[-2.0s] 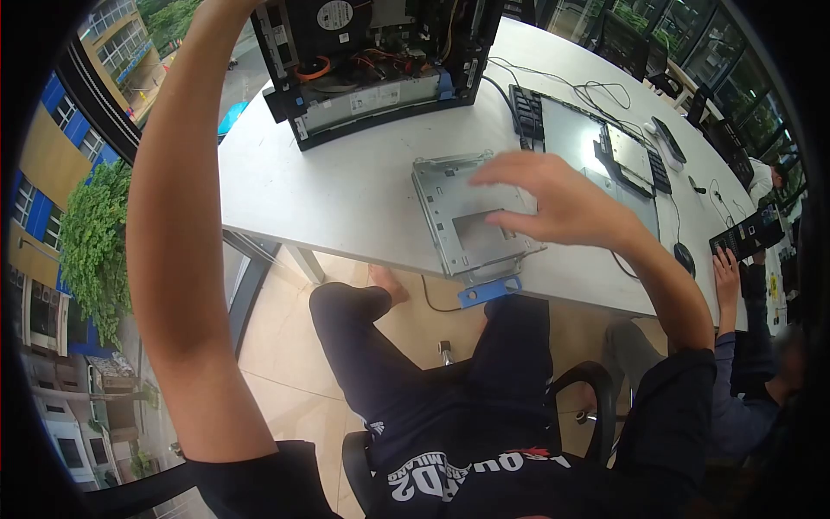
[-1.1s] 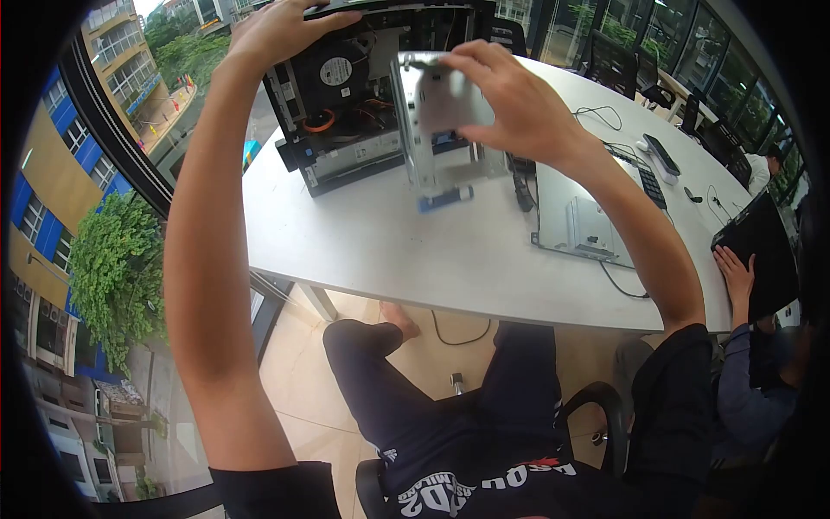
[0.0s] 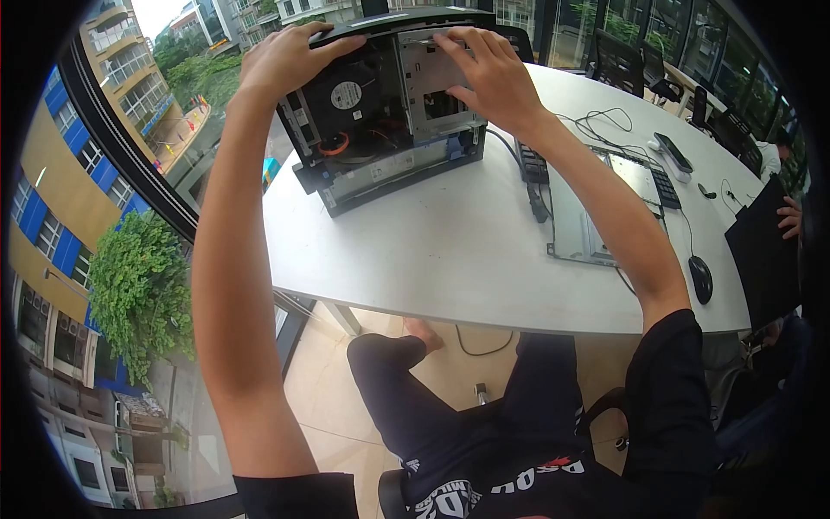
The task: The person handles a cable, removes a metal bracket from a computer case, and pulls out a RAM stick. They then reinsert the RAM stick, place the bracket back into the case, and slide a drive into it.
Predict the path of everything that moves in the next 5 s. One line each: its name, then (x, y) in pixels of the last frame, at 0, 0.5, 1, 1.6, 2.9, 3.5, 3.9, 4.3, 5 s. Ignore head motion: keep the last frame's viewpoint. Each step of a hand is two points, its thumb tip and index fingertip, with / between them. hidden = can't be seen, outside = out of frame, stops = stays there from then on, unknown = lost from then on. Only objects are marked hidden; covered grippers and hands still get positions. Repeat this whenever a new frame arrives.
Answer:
left hand: (360, 48)/(323, 29) (364, 49)/(323, 26) (418, 46)/(385, 19) (425, 40)/(391, 16) (430, 39)/(390, 14) (429, 38)/(385, 20) (423, 36)/(377, 27) stops
right hand: (452, 84)/(436, 38) (448, 78)/(441, 33) (445, 79)/(450, 38) (443, 73)/(430, 79) (443, 64)/(438, 66) (442, 63)/(435, 72) (462, 96)/(456, 100) (451, 109)/(440, 119) (463, 161)/(454, 173)

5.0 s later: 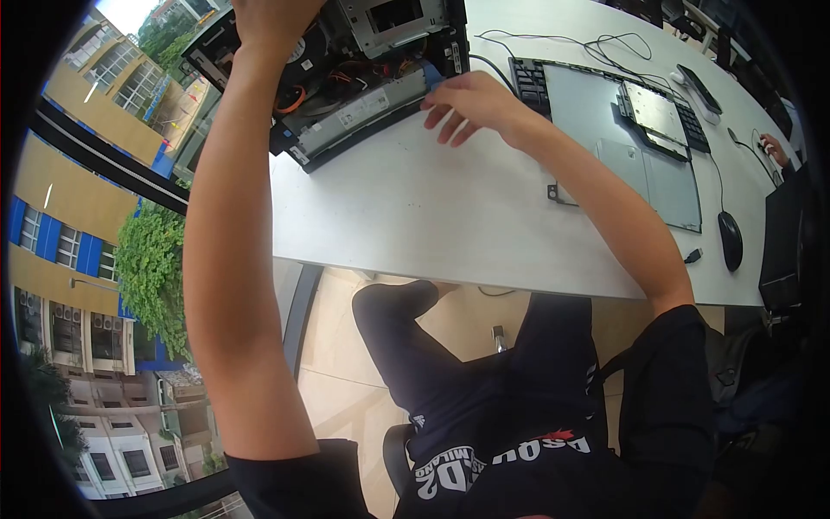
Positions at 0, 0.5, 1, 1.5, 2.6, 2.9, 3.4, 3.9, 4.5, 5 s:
slim black and silver optical drive: (654, 117) (654, 117) (654, 117) (654, 118) (581, 80) (457, 149) (337, 80) (369, 16) (378, 9) (378, 6)
left hand: outside outside outside outside (390, 18)/outside (419, 169)/(422, 117) (311, 99)/(313, 100) (340, 29)/(338, 35) (353, 20)/(347, 26) (352, 18)/(345, 22)
right hand: (434, 94)/(429, 110) (611, 119)/(605, 123) (651, 149)/(654, 90) (640, 139)/(648, 88) (571, 139)/(590, 32) (471, 155)/(457, 88) outside/(479, 5) outside (407, 1)/outside (409, 2)/outside

